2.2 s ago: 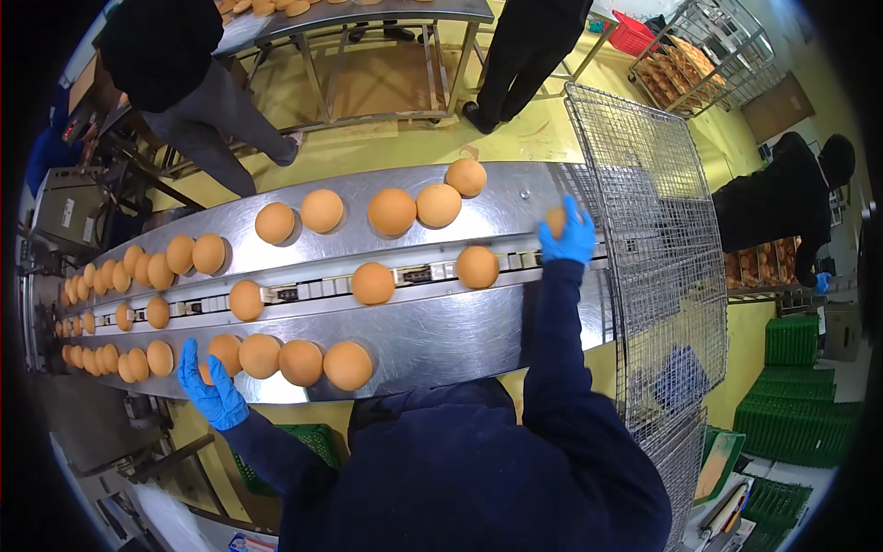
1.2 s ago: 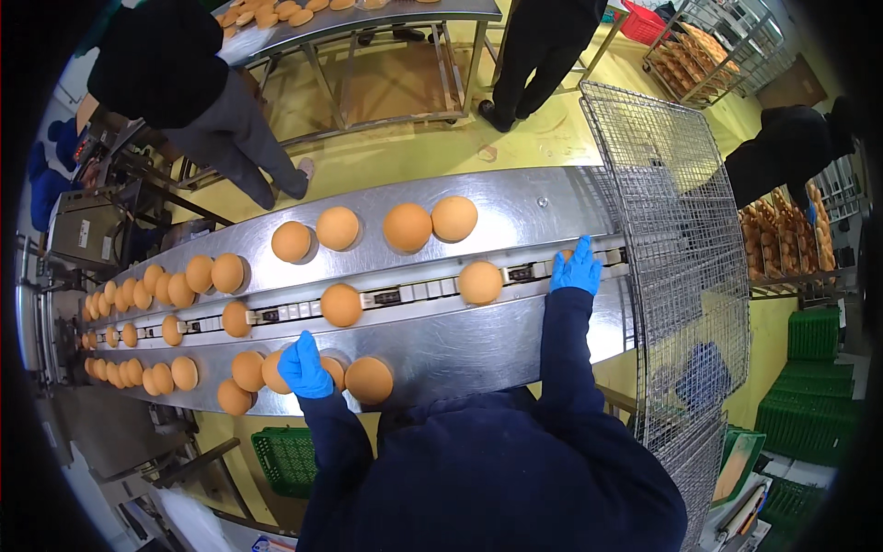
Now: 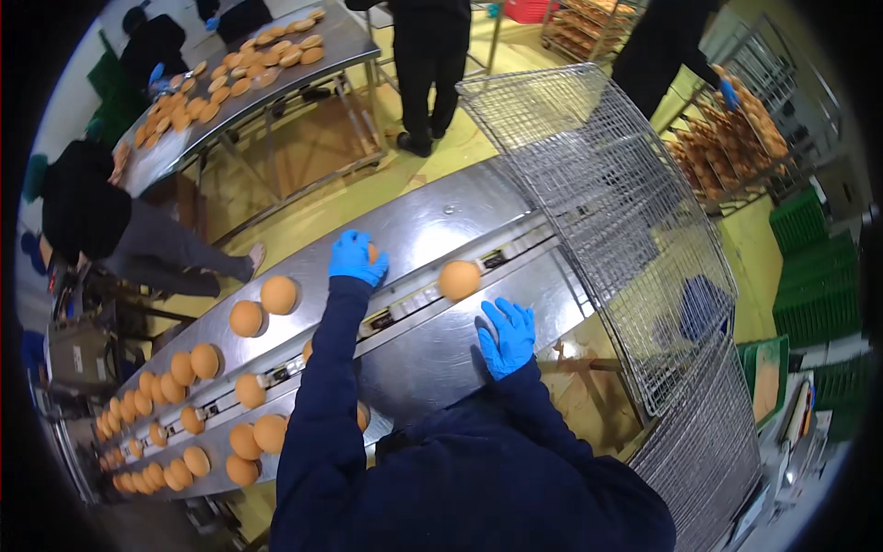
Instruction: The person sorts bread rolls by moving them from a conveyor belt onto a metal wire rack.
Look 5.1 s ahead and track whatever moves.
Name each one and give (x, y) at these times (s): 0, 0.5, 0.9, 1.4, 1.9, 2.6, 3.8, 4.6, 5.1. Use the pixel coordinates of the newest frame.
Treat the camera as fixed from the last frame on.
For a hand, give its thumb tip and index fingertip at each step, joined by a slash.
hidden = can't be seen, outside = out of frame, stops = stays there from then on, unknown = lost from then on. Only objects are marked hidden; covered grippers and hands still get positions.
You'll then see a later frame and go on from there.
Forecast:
round bread roll: (366, 254) (461, 263) (407, 305) (407, 305) (407, 305) (407, 305) hidden hidden hidden
round bread roll: (360, 415) (360, 415) (335, 419) (426, 292) (242, 395) (242, 395) (242, 395) hidden hidden
round bread roll: (306, 427) (306, 427) (306, 427) (373, 396) (452, 284) (251, 390) (251, 390) (251, 390) hidden
round bread roll: (272, 433) (272, 433) (269, 426) (337, 391) (388, 368) (497, 256) (332, 344) stops
round bread roll: (279, 294) (279, 294) (279, 294) (279, 294) (279, 294) (279, 294) (433, 244) (327, 353) (327, 353)
round bread roll: hidden hidden hidden hidden hidden hidden (592, 251) (595, 241) (545, 246)
round bread roll: hidden hidden hidden hidden hidden hidden (625, 268) (615, 267) (558, 275)
round bread roll: hidden hidden hidden hidden hidden hidden (656, 378) (656, 378) (619, 331)
left hand: (387, 256)/(370, 234) (491, 281)/(492, 263) (275, 404)/(244, 394) (367, 389)/(345, 378) (409, 372)/(393, 349) (389, 365)/(337, 332) (416, 261)/(396, 231) (617, 291)/(596, 244) (568, 301)/(541, 263)
right hand: (482, 331)/(487, 304) (517, 335)/(513, 316) (369, 444)/(333, 426) (429, 305)/(435, 264) (443, 310)/(449, 267) (487, 275)/(502, 242) (456, 328)/(462, 293) (633, 334)/(668, 345) (648, 341)/(675, 357)

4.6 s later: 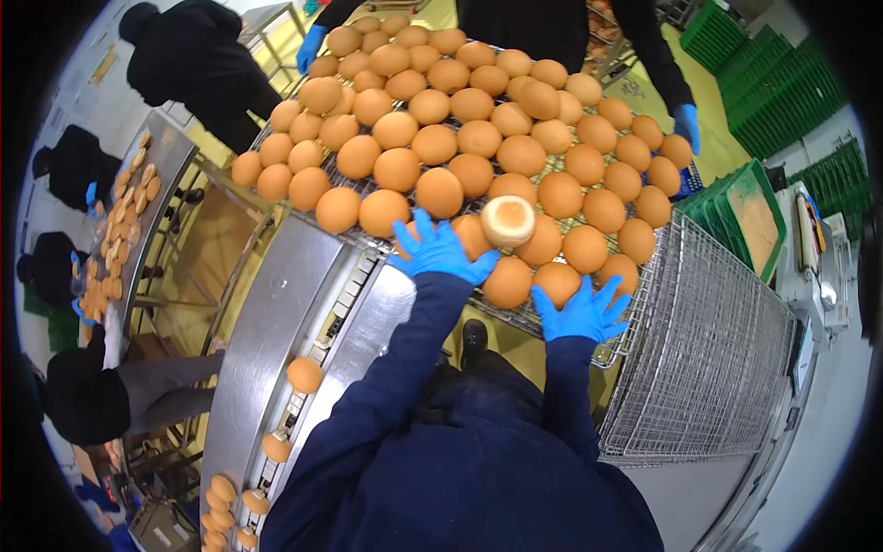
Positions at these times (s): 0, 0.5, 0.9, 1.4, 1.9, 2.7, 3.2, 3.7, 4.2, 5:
round bread roll: (414, 237) (326, 314) (280, 414) (253, 463) (253, 463) hidden hidden hidden hidden hidden
round bread roll: (472, 236) (394, 298) (322, 387) (348, 413) (365, 300) (317, 321) (317, 321) (317, 321) (317, 321) hidden
round bread roll: (556, 286) (568, 290) (360, 306) (379, 262) (263, 486) (263, 486) (263, 486) (263, 486) (263, 486) hidden
round bread roll: (602, 306) (498, 312) (354, 313) (274, 393) (274, 393) (274, 393) (274, 393) (274, 393) hidden hidden
round bread roll with pale underside: (508, 221) (508, 221) (508, 221) (508, 221) (508, 221) (556, 270) (529, 283) (294, 353) (232, 470) (232, 470)
round bread roll: (506, 282) (506, 282) (506, 282) (506, 282) (506, 282) (506, 282) (494, 273) (332, 316) (343, 294) (301, 385)
round bread roll: (338, 210) (338, 210) (338, 210) (338, 210) (338, 210) (338, 195) (321, 232) (302, 382) (275, 450) (275, 450)
round bread roll: (384, 213) (384, 213) (384, 213) (384, 213) (384, 213) (386, 202) (369, 238) (331, 382) (335, 417) (340, 302)
left hand: (492, 257)/(442, 219) (421, 317)/(381, 289) (338, 393)/(301, 389) (376, 416)/(328, 398) (386, 310)/(352, 276) (410, 220)/(362, 177) (396, 259)/(351, 221) (363, 385)/(312, 371) (374, 409)/(329, 389) (379, 303)/(350, 275)
right hand: (536, 293)/(593, 278) (565, 285)/(612, 281) (355, 343)/(373, 297) (362, 290)/(385, 255) (493, 363)/(498, 335) (578, 253)/(575, 254) (484, 282)/(545, 256) (345, 333)/(361, 283) (347, 304)/(367, 253) (474, 331)/(473, 307)

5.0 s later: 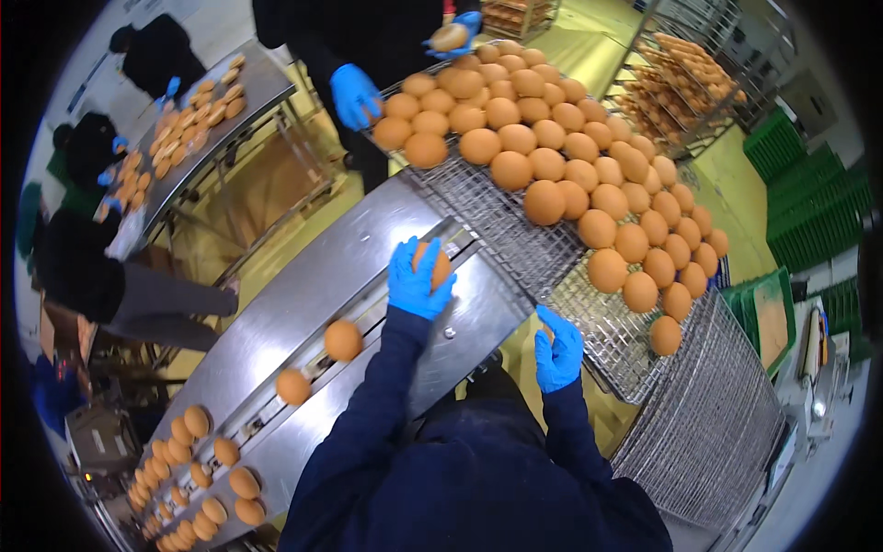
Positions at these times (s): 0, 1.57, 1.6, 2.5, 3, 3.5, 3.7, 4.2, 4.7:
round bread roll: (432, 265) (279, 394) (279, 394) (279, 394) hidden hidden hidden hidden hidden
round bread roll: (545, 201) (362, 319) (360, 321) (245, 434) (245, 434) (245, 434) (245, 434) hidden hidden
round bread roll: (607, 269) (407, 288) (409, 289) (434, 260) (369, 322) (369, 322) (369, 322) (369, 322) hidden
round bread roll: (639, 291) (425, 248) (424, 250) (206, 423) (206, 423) (206, 423) (206, 423) (206, 423) hidden
round bread roll: hidden (511, 168) (511, 168) (511, 168) (498, 170) (362, 310) (344, 330) (286, 373) (286, 373)
round bread roll: hidden (567, 197) (567, 197) (567, 197) (555, 228) (553, 222) (441, 264) (439, 247) (424, 273)
round bread roll: hidden (596, 226) (596, 226) (596, 226) (598, 227) (582, 223) (446, 235) (373, 295) (373, 295)
left hand: (451, 286)/(435, 250) (392, 317)/(367, 301) (391, 318)/(365, 302) (451, 273)/(430, 239) (526, 197)/(530, 169) (398, 319)/(384, 301) (379, 332)/(359, 318) (352, 332)/(339, 315) (431, 286)/(420, 259)
right hand: (537, 333)/(543, 311) (404, 313)/(416, 261) (406, 315)/(419, 261) (514, 230)/(545, 191) (533, 243)/(576, 214) (531, 239)/(573, 216) (438, 294)/(459, 239) (434, 275)/(458, 220) (529, 288)/(558, 255)

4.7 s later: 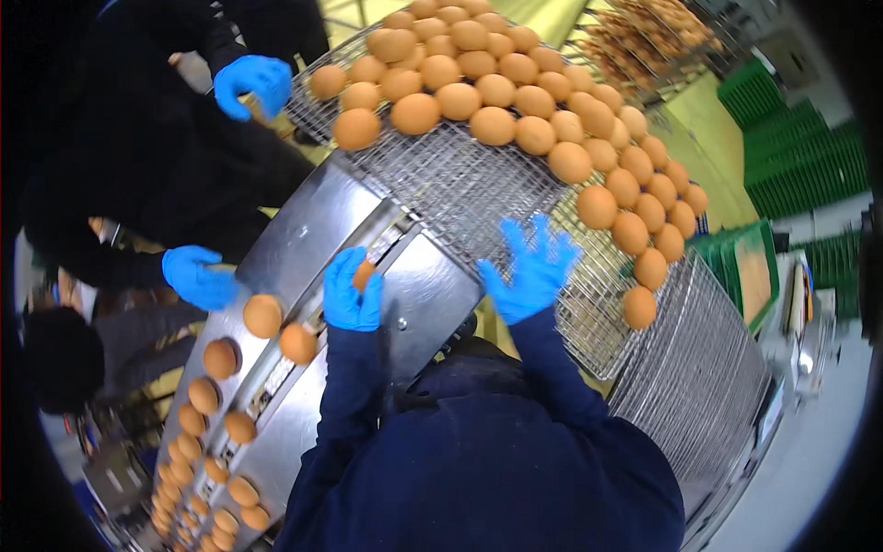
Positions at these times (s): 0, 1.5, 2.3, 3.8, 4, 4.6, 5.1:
round bread roll: (362, 273) (229, 448) hidden hidden hidden hidden hidden
round bread roll: (415, 113) (287, 363) hidden hidden hidden hidden hidden
round bread roll: (596, 207) (330, 319) hidden (180, 463) (180, 463) (180, 463) hidden
round bread roll: (629, 232) (334, 283) hidden (179, 484) (179, 484) hidden hidden
round bread roll: hidden (415, 116) (415, 116) (232, 394) (201, 434) (201, 434) hidden
round bread roll: hidden (457, 102) (457, 102) (319, 364) (339, 382) (399, 262) (283, 359)
round bread roll: hidden (620, 230) (622, 217) (313, 327) (337, 306) (237, 434) (237, 434)
round bread roll: hidden (667, 242) (667, 242) (250, 340) (223, 392) stops
round bread roll: hidden hidden hidden hidden hidden (568, 171) (583, 161)
left hand: (376, 278)/(360, 252) (304, 368)/(294, 352) (475, 194)/(461, 140) (335, 378)/(289, 361) (353, 392)/(306, 367) (415, 284)/(394, 245) (431, 171)/(393, 130)
right hand: (484, 270)/(513, 230) (347, 332)/(345, 278) (587, 233)/(630, 211) (342, 337)/(339, 287) (368, 315)/(381, 262) (468, 332)/(454, 313) (533, 159)/(572, 141)

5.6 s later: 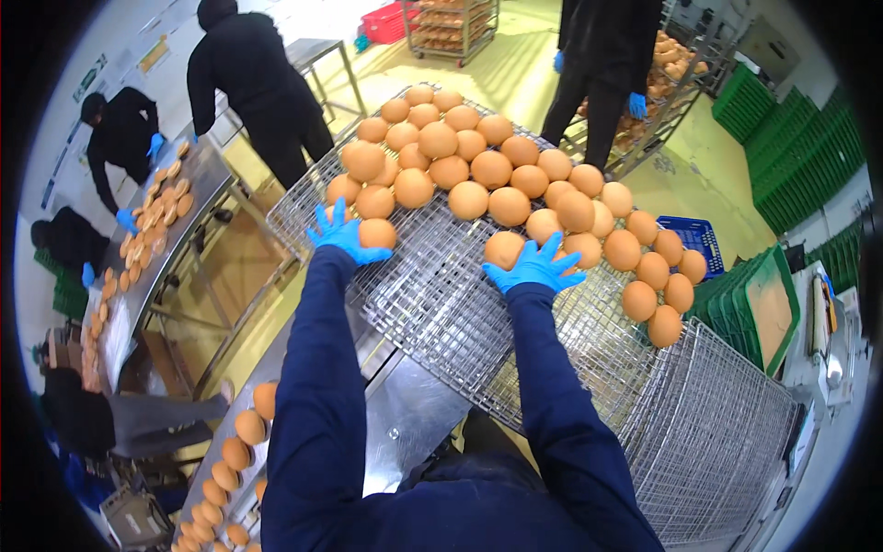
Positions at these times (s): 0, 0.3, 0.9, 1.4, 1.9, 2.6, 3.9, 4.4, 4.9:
round bread roll: (335, 219) (336, 269) (273, 409) (244, 515) (244, 515) hidden hidden hidden hidden
round bread roll: (375, 236) (389, 283) (348, 433) (364, 457) (365, 416) (341, 391) (341, 391) hidden hidden
round bread roll: (505, 251) (499, 257) (330, 408) (341, 384) (289, 450) (289, 450) hidden hidden hidden
round bread roll: (560, 264) (544, 272) (382, 410) (259, 492) (259, 492) (259, 492) hidden hidden hidden
round bread roll: (468, 200) (468, 200) (468, 200) (468, 200) (468, 200) (461, 196) (217, 550) stops
round bread roll: (509, 206) (509, 206) (509, 206) (509, 206) (509, 206) (502, 207) (346, 483) (343, 488) (336, 437)
round bread roll: hidden hidden hidden (527, 238) (527, 238) (529, 242) (323, 430) (330, 403) (333, 498)
left hand: (391, 258)/(359, 222) (403, 307)/(365, 270) (367, 448)/(322, 425) (389, 467)/(356, 443) (393, 424)/(358, 397) (511, 240)/(483, 188) (393, 480)/(349, 445) (398, 478)/(366, 449) (395, 410)/(364, 378)
right hand: (489, 267)/(535, 244) (489, 271)/(535, 247) (355, 407)/(371, 353) (369, 368)/(395, 336) (462, 438)/(455, 418) (513, 248)/(535, 218) (363, 413)/(367, 361) (388, 369)/(384, 340) (469, 434)/(467, 416)

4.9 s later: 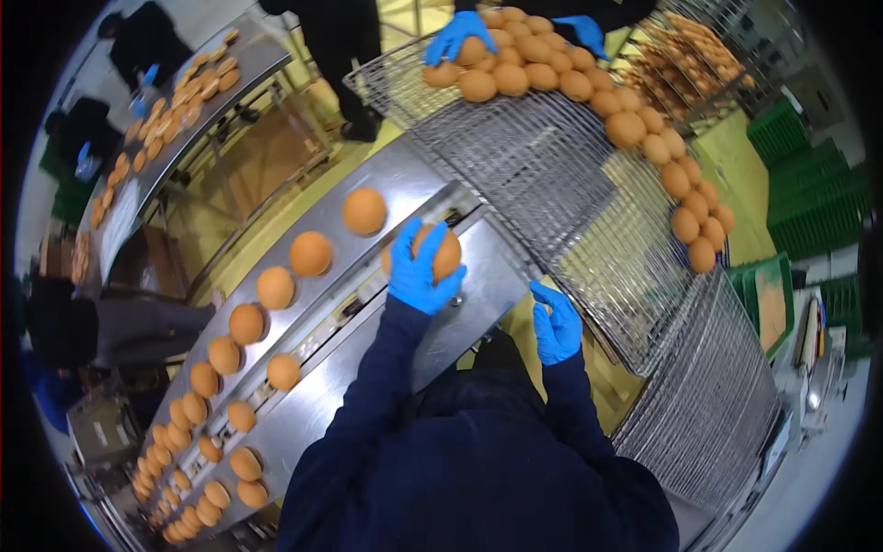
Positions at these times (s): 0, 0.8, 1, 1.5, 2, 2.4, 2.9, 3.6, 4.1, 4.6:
round bread roll: (436, 253) (563, 204) (563, 204) (563, 204) (563, 204) (563, 204) (563, 204) hidden hidden hidden
round bread roll: hidden (666, 140) (658, 140) (467, 252) (332, 323) (294, 360) (294, 360) hidden hidden hidden
round bread roll: hidden (718, 161) (706, 161) (545, 250) (347, 353) (372, 356) (383, 335) (443, 139) stops
round bread roll: hidden (705, 203) (702, 203) (630, 251) (379, 278) (418, 224) (328, 267) stops
round bread roll: hidden (754, 214) (747, 212) (640, 226) (341, 275) (258, 346) stops
round bread roll: hidden (449, 113) (449, 113) (449, 113) (449, 113) (449, 113) (449, 113) (449, 113) (436, 123) (338, 313)
round bread roll: hidden (491, 108) (491, 108) (491, 108) (491, 108) (491, 108) (491, 108) (491, 108) (490, 115) (377, 307)
round bread roll: hidden hidden hidden (527, 103) (527, 103) (527, 103) (527, 103) (527, 103) (517, 113) (491, 204)
round bread roll: hidden hidden hidden (552, 94) (552, 94) (552, 94) (552, 94) (552, 94) (545, 89) (514, 173)
left hand: (459, 273)/(438, 228) (665, 197)/(657, 147) (666, 198)/(654, 156) (528, 302)/(494, 255) (399, 345)/(352, 321) (427, 364)/(372, 317) (422, 362)/(390, 319) (485, 164)/(441, 128) (515, 131)/(461, 112) (407, 308)/(354, 304)
right hand: (533, 308)/(533, 288) (650, 218)/(684, 227) (650, 222)/(683, 229) (601, 287)/(621, 250) (409, 284)/(419, 236) (448, 248)/(459, 209) (416, 338)/(404, 292) (492, 142)/(510, 106) (517, 134)/(523, 98) (487, 233)/(499, 179)

